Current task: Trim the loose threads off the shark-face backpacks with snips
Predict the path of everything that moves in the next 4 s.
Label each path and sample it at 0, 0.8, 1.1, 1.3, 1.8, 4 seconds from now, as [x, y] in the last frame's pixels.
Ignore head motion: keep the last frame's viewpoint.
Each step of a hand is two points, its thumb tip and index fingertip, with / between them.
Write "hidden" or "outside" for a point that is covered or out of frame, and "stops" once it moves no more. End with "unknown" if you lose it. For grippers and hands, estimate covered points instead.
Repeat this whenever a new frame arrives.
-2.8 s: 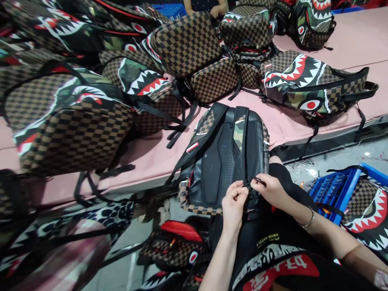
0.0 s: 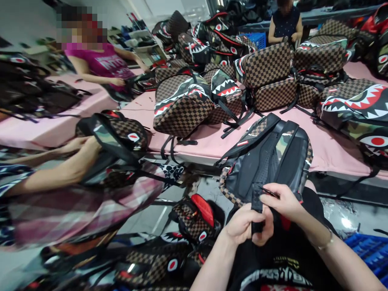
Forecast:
checkered shark-face backpack with red lining: [268, 162] [269, 164] [271, 162] [270, 162] [271, 163] [263, 169]
thread snips with red cloth: [268, 192] [261, 195] [263, 195] [263, 195] [266, 193] [323, 143]
left hand: [265, 215]/[267, 223] [255, 202]/[253, 197] [256, 201]/[255, 198] [257, 201]/[255, 198] [257, 198]/[257, 196] [237, 183]/[233, 178]
right hand: [261, 195]/[264, 198] [267, 195]/[264, 196] [267, 197]/[265, 194] [267, 196]/[265, 197] [270, 193]/[268, 194] [309, 142]/[311, 138]

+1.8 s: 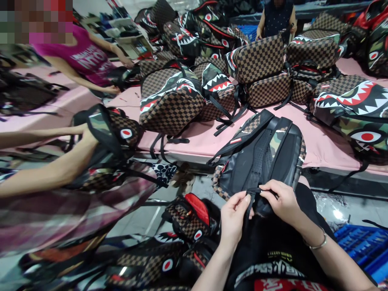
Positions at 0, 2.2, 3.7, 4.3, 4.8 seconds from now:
checkered shark-face backpack with red lining: [264, 160] [257, 166] [284, 116] [290, 119] [294, 117]
thread snips with red cloth: [259, 191] [315, 140] [313, 146] [307, 116] [327, 137]
left hand: [249, 197]/[250, 195] [230, 182]/[226, 177] [254, 114]/[257, 126] [288, 133]/[282, 125] [273, 124]/[268, 130]
right hand: [263, 191]/[261, 192] [302, 139]/[304, 135] [305, 156]/[311, 139] [308, 125]/[303, 114] [321, 146]/[321, 127]

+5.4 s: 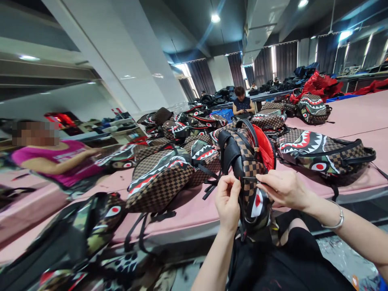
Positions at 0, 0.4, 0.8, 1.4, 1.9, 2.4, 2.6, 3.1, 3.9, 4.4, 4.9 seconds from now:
checkered shark-face backpack with red lining: [247, 174] [252, 172] [251, 172] [250, 172] [251, 173] [254, 174] [254, 175] [256, 176] [261, 173] [258, 176] [233, 175]
thread snips with red cloth: [258, 180] [261, 172] [266, 181] [255, 186] [269, 187] [259, 200] [257, 200] [289, 169] [270, 176] [282, 178] [291, 153]
left hand: [237, 181]/[236, 184] [252, 190]/[245, 186] [244, 184]/[245, 186] [242, 184]/[243, 185] [236, 189]/[238, 192] [239, 194]/[242, 200] [240, 195]/[244, 200] [232, 196]/[244, 198] [256, 155]/[256, 161] [261, 171]/[255, 163] [198, 183]/[204, 157]
right hand: [261, 186]/[257, 181] [261, 176]/[259, 173] [266, 188]/[264, 180] [262, 193]/[259, 185] [269, 193]/[266, 186] [269, 206]/[265, 199] [270, 205]/[265, 203] [284, 171]/[281, 170] [268, 180]/[271, 176] [275, 175]/[274, 174] [287, 157]/[286, 147]

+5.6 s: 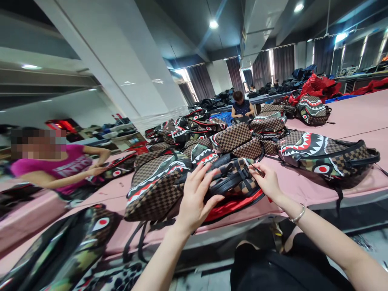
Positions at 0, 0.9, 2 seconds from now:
left hand: [219, 195]/[214, 171] [213, 186]/[222, 171] [215, 189]/[224, 174]
right hand: [251, 170]/[248, 168] [260, 174]/[254, 171] [259, 177]/[255, 173]

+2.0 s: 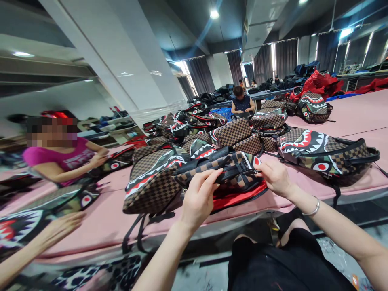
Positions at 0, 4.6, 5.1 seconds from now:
checkered shark-face backpack with red lining: [224, 178] [329, 154] [329, 154]
checkered shark-face backpack: [323, 154] [312, 162] [268, 207]
thread snips with red cloth: [252, 171] [314, 195] hidden
right hand: [258, 173]/[254, 169] [311, 187]/[313, 192] [301, 219]/[314, 218]

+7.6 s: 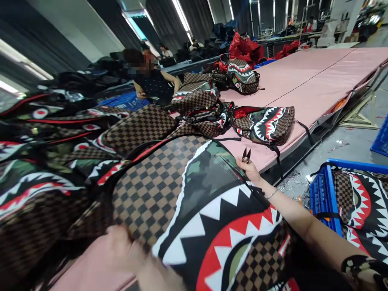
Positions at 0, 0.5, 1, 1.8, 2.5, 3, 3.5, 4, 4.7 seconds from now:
checkered shark-face backpack: [203, 214] [212, 217] [212, 217] [213, 215] [215, 213] [214, 214] [214, 213] [214, 214] [212, 211]
thread snips with red cloth: [246, 157] [271, 174] [276, 189] [275, 215] [280, 211] [284, 201] [280, 212] [276, 221] [279, 221]
right hand: [235, 159]/[234, 166] [260, 176]/[256, 177] [271, 190]/[271, 187] [273, 219]/[276, 219] [282, 217]/[282, 215] [283, 202]/[280, 204] unknown

